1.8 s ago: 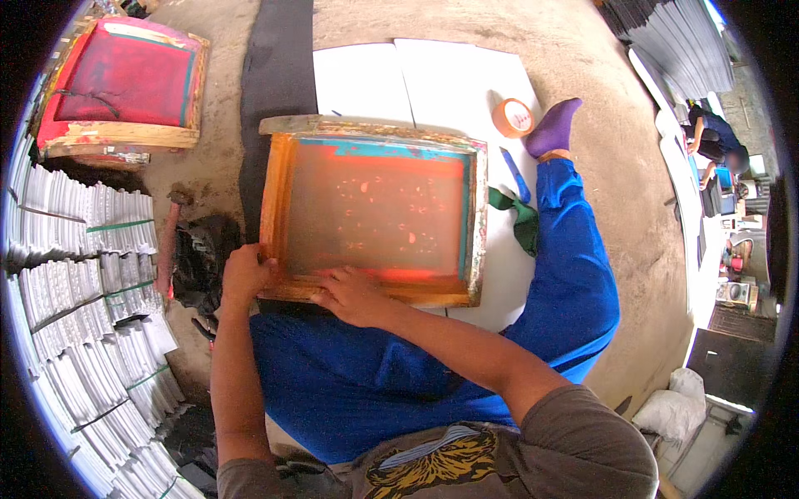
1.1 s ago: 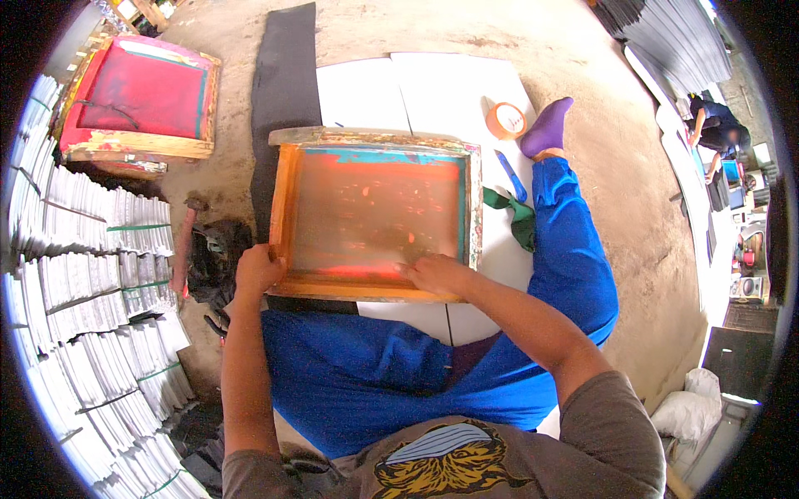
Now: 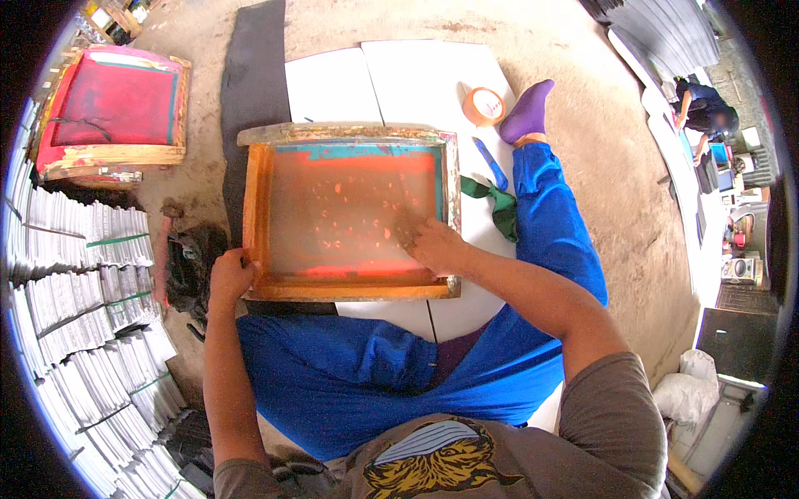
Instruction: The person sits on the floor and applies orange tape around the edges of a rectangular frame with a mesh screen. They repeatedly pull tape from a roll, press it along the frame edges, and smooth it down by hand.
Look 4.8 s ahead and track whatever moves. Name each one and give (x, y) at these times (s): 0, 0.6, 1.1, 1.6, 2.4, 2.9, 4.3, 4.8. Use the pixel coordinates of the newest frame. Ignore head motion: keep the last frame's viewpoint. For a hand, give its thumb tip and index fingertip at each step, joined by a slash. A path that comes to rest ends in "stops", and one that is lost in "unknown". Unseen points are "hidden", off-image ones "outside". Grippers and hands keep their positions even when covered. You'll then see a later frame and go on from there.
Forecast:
wooden screen frame with orange mesh: (352, 212) (352, 212) (352, 210) (346, 207) (344, 173) (347, 181) (360, 187) (352, 184)
left hand: (256, 266)/(247, 257) (256, 266)/(246, 256) (256, 262)/(243, 258) (322, 276)/(315, 281) (284, 215)/(271, 205) (304, 250)/(284, 241) (294, 246)/(286, 238) (285, 235)/(274, 231)
right hand: (434, 269)/(407, 239) (420, 260)/(400, 243) (422, 255)/(411, 232) (428, 160)/(436, 126) (443, 187)/(461, 182) (437, 219)/(452, 216) (263, 148)/(274, 121) (343, 178)/(352, 154)

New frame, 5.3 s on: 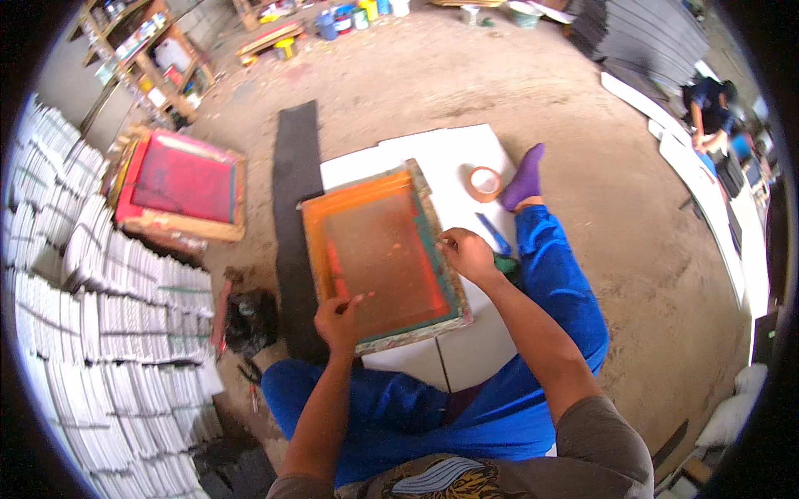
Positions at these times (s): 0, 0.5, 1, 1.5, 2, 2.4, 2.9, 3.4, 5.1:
roll of orange tape: (483, 183) (483, 183) (483, 183) (483, 183) (483, 183) (483, 183) (483, 183) (483, 183) (403, 275)
left hand: (356, 300)/(348, 305) (346, 310)/(336, 320) (314, 331)/(301, 332) (291, 337)/(279, 338) (292, 339)/(281, 337) (298, 337)/(286, 336) (304, 314)/(302, 309) (334, 276)/(331, 283) (404, 307)/(380, 280)
right hand: (440, 248)/(445, 240) (361, 315)/(360, 306) (323, 333)/(325, 323) (292, 338)/(296, 331) (294, 339)/(296, 333) (300, 331)/(301, 326) (310, 314)/(312, 309) (349, 276)/(356, 274) (412, 306)/(417, 287)

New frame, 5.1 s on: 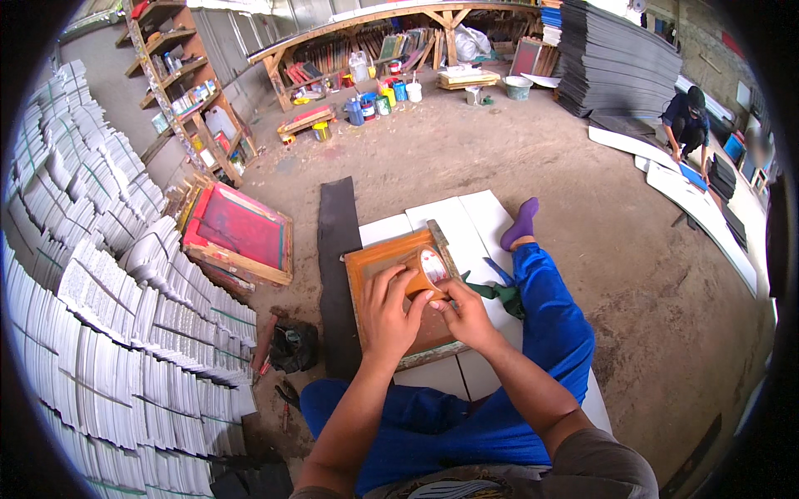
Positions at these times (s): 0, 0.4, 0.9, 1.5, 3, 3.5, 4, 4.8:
roll of orange tape: (427, 273) (432, 274) (436, 288) (443, 356) (457, 320) (480, 301) (496, 308) (490, 308)
strip of orange tape: hidden hidden hidden hidden (410, 326) (418, 321) (429, 333) (426, 331)
left hand: (429, 293)/(412, 272) (434, 293)/(419, 284) (426, 300)/(415, 293) (423, 347)/(419, 349) (367, 323)/(368, 327) (361, 329)/(362, 331) (369, 344)/(366, 347) (368, 345)/(362, 347)
right hand: (434, 304)/(437, 290) (438, 304)/(443, 291) (441, 315)/(444, 302) (443, 372)/(443, 343) (461, 331)/(466, 311) (482, 317)/(476, 295) (496, 330)/(492, 307) (486, 325)/(483, 310)

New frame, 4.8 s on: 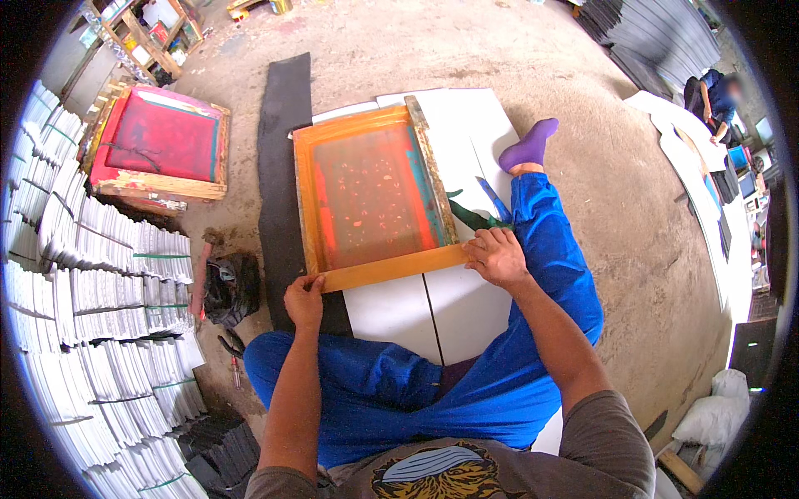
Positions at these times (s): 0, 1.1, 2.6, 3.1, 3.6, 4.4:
blue utility knife: (493, 198) (493, 198) (486, 185) (481, 174) (462, 257) (459, 255)
right hand: (469, 267)/(469, 247) (470, 260)/(470, 247) (492, 200)/(495, 196) (487, 188)/(494, 180) (464, 267)/(464, 251) (463, 266)/(462, 251)

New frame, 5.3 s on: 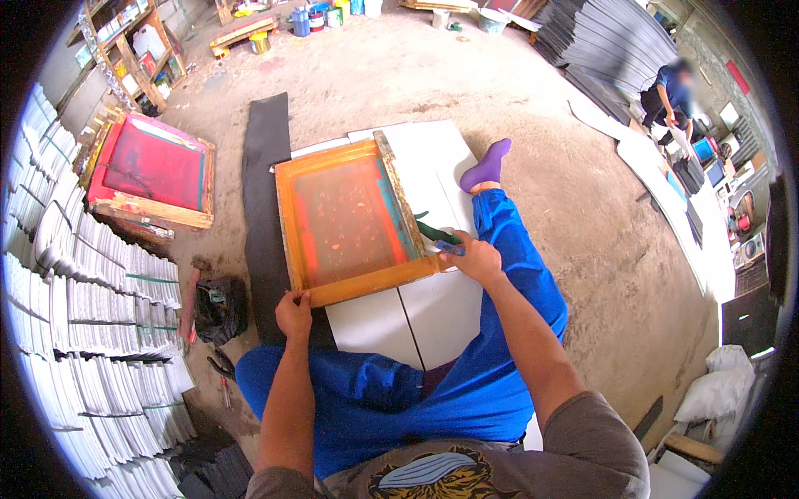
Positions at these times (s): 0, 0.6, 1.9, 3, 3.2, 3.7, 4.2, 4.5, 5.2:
roll of orange tape: (454, 256) (463, 227) (439, 188) stops
blue utility knife: (451, 248) (472, 225) (455, 222) stops
strip of orange tape: (372, 282) (360, 281) (361, 282) (368, 291) (372, 296) (366, 286) (363, 292) (365, 291) (365, 297)
left hand: (306, 293)/(299, 294) (295, 284)/(293, 287) (301, 283)/(297, 283) (310, 293)/(308, 296) (315, 301)/(312, 303) (303, 296)/(300, 295) (301, 304)/(296, 301) (302, 306)/(295, 301) (300, 314)/(296, 310)
right hand: (444, 258)/(457, 238) (463, 236)/(473, 222) (419, 270)/(421, 264) (428, 276)/(432, 276) (438, 281)/(439, 279) (432, 268)/(434, 260) (431, 277)/(431, 273) stops

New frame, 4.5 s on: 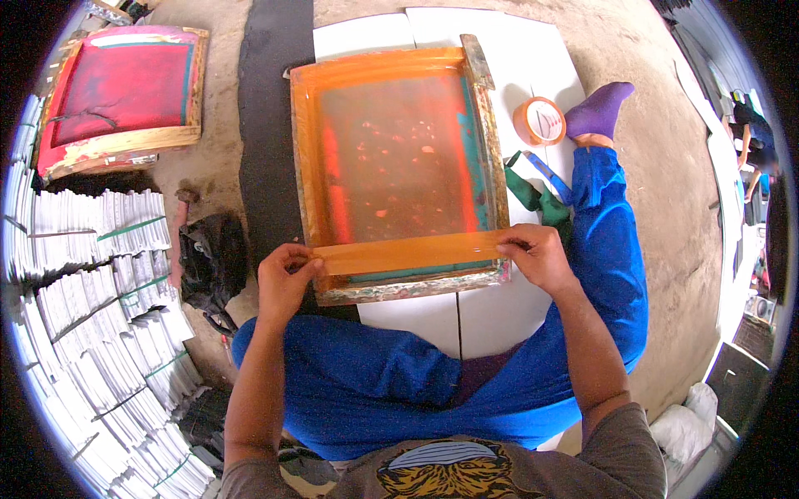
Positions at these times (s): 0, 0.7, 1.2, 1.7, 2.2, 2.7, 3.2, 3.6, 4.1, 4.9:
strip of orange tape: (409, 253) (409, 263) (412, 275) (415, 286) (413, 279) stops
left hand: (318, 262)/(310, 253) (315, 274)/(310, 269) (325, 292)/(324, 285) (322, 309)/(328, 301) (325, 297)/(333, 288) (326, 295)/(331, 287) (328, 290)/(335, 282) (332, 288)/(331, 286) (335, 291)/(330, 287) (335, 292)/(330, 292)
right hand: (502, 249)/(502, 240) (503, 255)/(499, 248) (506, 267)/(497, 263) (511, 280)/(499, 273) (507, 275)/(494, 268) (504, 272)/(494, 267) (504, 273)/(493, 264) (495, 274)/(495, 268) stops

